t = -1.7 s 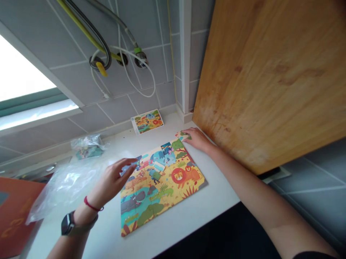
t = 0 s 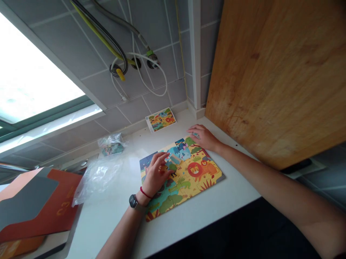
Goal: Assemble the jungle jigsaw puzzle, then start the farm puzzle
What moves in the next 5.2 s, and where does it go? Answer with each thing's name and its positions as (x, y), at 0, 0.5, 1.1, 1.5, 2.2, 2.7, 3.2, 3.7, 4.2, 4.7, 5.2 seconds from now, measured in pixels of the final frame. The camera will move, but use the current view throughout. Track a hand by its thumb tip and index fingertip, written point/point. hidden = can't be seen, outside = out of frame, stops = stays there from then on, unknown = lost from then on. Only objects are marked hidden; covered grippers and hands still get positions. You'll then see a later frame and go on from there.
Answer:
puzzle piece with blue cloud: (174, 160) (177, 159) (176, 157) (183, 144) (179, 143) stops
puzzle piece with pink and green patches: (194, 132) (194, 132) (194, 132) (194, 132) (194, 132) (194, 132) (194, 132) (194, 132) (194, 130) (188, 134) (177, 150)
left hand: (171, 168)/(170, 156) (174, 168)/(171, 159) (172, 170)/(172, 167) (172, 170)/(172, 166) (172, 169)/(172, 166) (172, 169)/(173, 166) (172, 169)/(173, 165) (172, 170)/(173, 166) (172, 170)/(173, 166) (170, 168)/(172, 166) (180, 179)/(180, 160)
right hand: (190, 136)/(185, 134) (179, 168)/(170, 156) (180, 157)/(172, 155) (187, 143)/(179, 142) (185, 145)/(180, 143) (185, 146)/(179, 144) (186, 142)/(178, 141) (196, 133)/(196, 127) (196, 132)/(194, 126) (192, 131)/(193, 128) (182, 151)/(181, 146)

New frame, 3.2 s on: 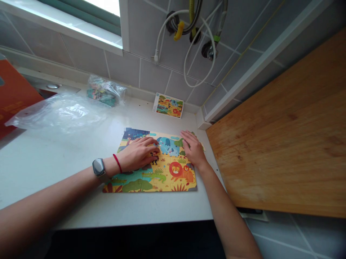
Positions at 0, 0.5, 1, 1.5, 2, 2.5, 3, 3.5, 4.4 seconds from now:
puzzle piece with pink and green patches: (193, 134) (193, 134) (193, 136) (188, 136) (174, 143) (170, 148) (169, 151) (164, 152) (163, 156)
left hand: (158, 157)/(159, 154) (157, 157)/(159, 154) (157, 158)/(159, 154) (157, 155)/(158, 154) (161, 170)/(172, 154) (158, 162)/(167, 155) (157, 159)/(168, 149) (160, 151)/(159, 153) (161, 156)/(162, 156)
right hand: (183, 142)/(176, 135) (193, 139)/(195, 134) (194, 139)/(195, 133) (194, 135)/(194, 134) (178, 147)/(178, 142) (176, 152)/(175, 149) (170, 160)/(166, 146) (168, 158)/(171, 154) (195, 148)/(199, 142)

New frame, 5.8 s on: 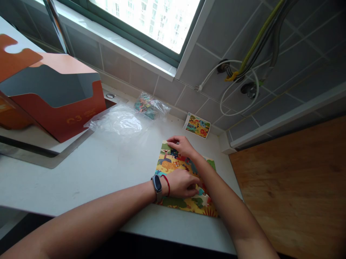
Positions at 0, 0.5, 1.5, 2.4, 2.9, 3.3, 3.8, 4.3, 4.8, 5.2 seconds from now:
puzzle piece with pink and green patches: (200, 190) (199, 190) (183, 150) (177, 148) stops
corner puzzle piece with green tree: (167, 145) (166, 146) (174, 144) (168, 148) stops
left hand: (196, 192)/(200, 190) (196, 192)/(199, 190) (176, 142)/(178, 142) (166, 150)/(170, 146) (166, 151)/(169, 150) (166, 151)/(171, 146) (168, 151)/(174, 143) (175, 169)/(171, 150) (173, 174)/(172, 150) (178, 170)/(173, 149)
right hand: (168, 144)/(166, 143) (169, 146)/(169, 141) (189, 154)/(189, 147) (178, 150)/(182, 154) (177, 152)/(179, 152) (177, 151)/(175, 148) (177, 152)/(176, 144) (177, 151)/(178, 143) (177, 151)/(176, 143) (178, 160)/(179, 148)

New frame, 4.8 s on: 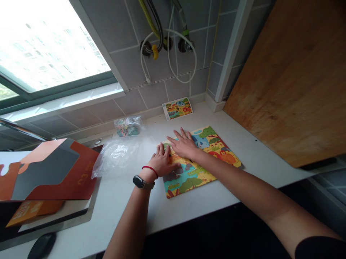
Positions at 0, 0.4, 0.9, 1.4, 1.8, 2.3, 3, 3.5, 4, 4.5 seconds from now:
left hand: (179, 163)/(168, 145) (181, 157)/(169, 144) (183, 150)/(176, 139) (158, 144)/(161, 139) (174, 190)/(159, 168) (175, 194)/(166, 176) (172, 196)/(167, 189) (173, 196)/(170, 194) (171, 197)/(171, 194) (159, 193)/(163, 175)
right hand: (171, 143)/(168, 137) (175, 150)/(172, 139) (200, 123)/(196, 123) (247, 135)/(233, 138) (237, 167)/(233, 157) (235, 171)/(230, 162) (235, 171)/(236, 167) (239, 170)/(233, 166) (243, 169)/(233, 165) (243, 169)/(235, 165)

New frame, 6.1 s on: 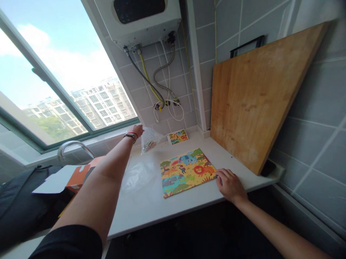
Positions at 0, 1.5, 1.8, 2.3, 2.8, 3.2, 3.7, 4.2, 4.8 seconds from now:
small clear plastic bag: (150, 140) (183, 150) (180, 150) (187, 150) (183, 147) (183, 146) (192, 142) (199, 137) (191, 132)
bunch of farm puzzle pieces: (150, 145) (186, 156) (184, 155) (190, 155) (188, 155) (189, 154) (188, 157) (188, 161) (188, 161)
left hand: (145, 134)/(143, 130) (179, 128)/(181, 130) (170, 125)/(174, 125) (163, 153)/(165, 146) (174, 164)/(174, 159) (178, 170)/(176, 157) (178, 171)/(176, 157) (178, 171)/(180, 162) (178, 170)/(180, 163)
right hand: (219, 177)/(215, 176) (200, 147)/(194, 154) (187, 148)/(182, 150) (191, 145)/(193, 147) (191, 141)/(193, 143) (191, 139)/(193, 140) (198, 134)/(200, 135) (211, 129)/(208, 130) (205, 136)/(204, 134)

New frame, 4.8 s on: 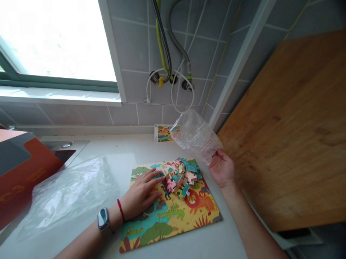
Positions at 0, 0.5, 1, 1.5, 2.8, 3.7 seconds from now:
small clear plastic bag: (196, 135) (136, 145) (106, 142) (110, 148) stops
puzzle reference picture cards: (167, 133) (167, 133) (167, 133) (167, 133) (174, 136) (158, 153)
left hand: (159, 191)/(165, 178) (142, 172)/(144, 155) (106, 146)/(110, 143) unknown
right hand: (215, 150)/(215, 146) (187, 162)/(182, 157) (206, 153)/(198, 148) (211, 151)/(206, 147) (182, 146)/(188, 147) unknown

